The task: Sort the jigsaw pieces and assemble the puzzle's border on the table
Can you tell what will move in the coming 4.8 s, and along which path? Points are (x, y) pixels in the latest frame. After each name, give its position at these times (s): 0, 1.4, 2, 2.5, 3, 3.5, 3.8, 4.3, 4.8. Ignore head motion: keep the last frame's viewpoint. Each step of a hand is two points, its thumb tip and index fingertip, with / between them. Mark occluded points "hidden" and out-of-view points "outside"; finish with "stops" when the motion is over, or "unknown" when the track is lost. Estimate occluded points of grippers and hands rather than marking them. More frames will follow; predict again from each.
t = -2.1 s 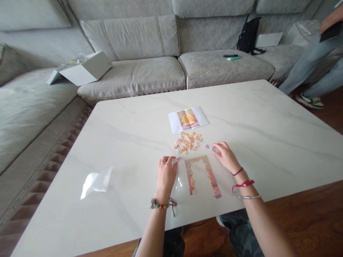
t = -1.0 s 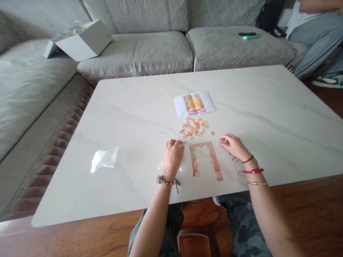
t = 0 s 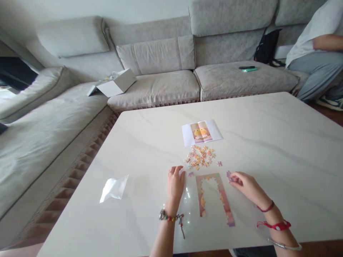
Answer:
small pink-purple jigsaw piece: (220, 163) (220, 163) (220, 163) (220, 163) (220, 163) (220, 163) (220, 163) (221, 169) (213, 194)
left hand: (182, 173)/(184, 169) (186, 170)/(185, 159) (190, 173)/(188, 160) (190, 174)/(189, 162) (195, 189)/(196, 187) (191, 185)/(192, 185) (186, 181)/(187, 180) (186, 183)/(188, 180) (190, 186)/(193, 183)
right hand: (232, 183)/(231, 182) (235, 171)/(235, 160) (227, 170)/(228, 157) (226, 172)/(227, 159) (238, 175)/(241, 182) (235, 176)/(233, 169) (227, 168)/(224, 162) (222, 168)/(223, 169) (215, 197)/(213, 194)

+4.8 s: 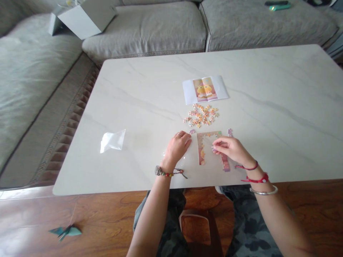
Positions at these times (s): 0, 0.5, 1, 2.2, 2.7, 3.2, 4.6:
small pink-purple jigsaw piece: (213, 146) (203, 166) (202, 167) (222, 168) (224, 168) (223, 169) (219, 168)
left hand: (190, 141)/(192, 139) (191, 141)/(193, 139) (192, 142)/(194, 140) (217, 165)/(215, 156) (219, 172)/(219, 171) (220, 171)/(217, 170) (203, 161)/(206, 151)
right hand: (214, 149)/(212, 147) (205, 168)/(201, 166) (205, 168)/(200, 167) (222, 168)/(222, 169) (229, 167)/(226, 163) (229, 170)/(223, 167) (227, 171)/(220, 169)

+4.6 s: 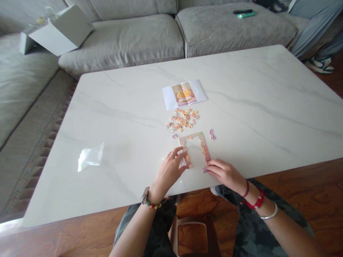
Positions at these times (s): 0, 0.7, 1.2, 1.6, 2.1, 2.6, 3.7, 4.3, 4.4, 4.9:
small purple jigsaw edge piece: (211, 131) (211, 131) (211, 131) (211, 131) (213, 134) (202, 171) stops
small purple jigsaw edge piece: (213, 137) (213, 137) (215, 139) (213, 144) stops
left hand: (187, 165)/(189, 154) (186, 160)/(186, 153) (165, 140)/(166, 137) (169, 141)/(170, 137) (173, 143)/(175, 138) (199, 176)/(202, 169) (198, 174)/(199, 173) (200, 174)/(199, 175) (197, 169)/(197, 167) (184, 162)/(185, 149)
right hand: (211, 173)/(205, 172) (219, 149)/(214, 145) (213, 143)/(214, 142) (209, 133)/(208, 131) (213, 138)/(210, 133) (204, 173)/(202, 174) (206, 173)/(201, 175) (207, 176)/(204, 180) (207, 176)/(202, 179) (217, 146)/(213, 144)

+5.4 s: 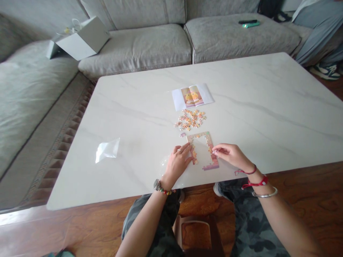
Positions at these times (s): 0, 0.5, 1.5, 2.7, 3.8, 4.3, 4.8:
small purple jigsaw edge piece: (214, 151) (201, 168) stops
left hand: (192, 157)/(193, 147) (192, 157)/(193, 146) (202, 172)/(202, 167) (203, 171)/(201, 167) (203, 171)/(202, 168) (201, 172)/(201, 170) (181, 136)/(182, 137)
right hand: (216, 154)/(213, 152) (201, 169)/(201, 170) (204, 170)/(203, 171) (209, 173)/(205, 173) (211, 175)/(205, 175) (208, 175)/(204, 176) (212, 149)/(207, 151)

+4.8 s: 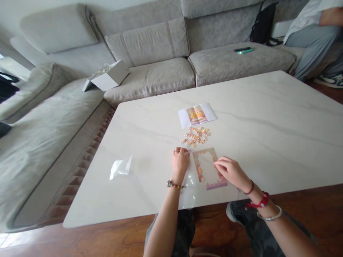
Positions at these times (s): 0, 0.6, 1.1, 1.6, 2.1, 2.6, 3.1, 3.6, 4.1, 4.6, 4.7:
small purple jigsaw corner piece: (188, 151) (200, 175) (196, 171) (200, 174) (204, 187) stops
left hand: (188, 152)/(188, 152) (202, 174)/(199, 174) (196, 173)/(198, 171) (200, 175)/(200, 176) (203, 189)/(203, 190) (201, 188)/(203, 188) (203, 189)/(201, 185) (201, 177)/(204, 172) (196, 171)/(199, 165) (197, 174)/(198, 161) (197, 174)/(198, 161)
right hand: (218, 165)/(213, 167) (206, 187)/(208, 185) (205, 183)/(204, 178) (206, 183)/(209, 184) (208, 188)/(208, 189) (209, 190)/(207, 192) (212, 195)/(210, 196) (209, 190)/(205, 190) (214, 175)/(207, 174) (220, 174)/(211, 157) (220, 174)/(211, 158)

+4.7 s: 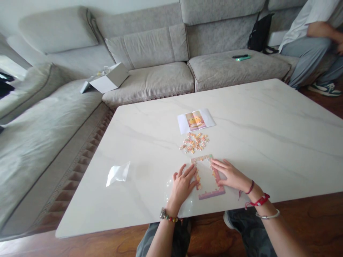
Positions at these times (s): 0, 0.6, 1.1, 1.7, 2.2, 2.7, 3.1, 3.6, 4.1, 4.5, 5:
left hand: (195, 181)/(196, 169) (196, 181)/(197, 169) (197, 181)/(197, 169) (196, 179)/(196, 167) (191, 169)/(192, 162) unknown
right hand: (218, 182)/(210, 165) (219, 193)/(210, 165) (219, 192)/(211, 166) (219, 192)/(211, 166) (220, 190)/(211, 164) (220, 171)/(216, 155) (219, 171)/(214, 156) (219, 170)/(214, 157) stops

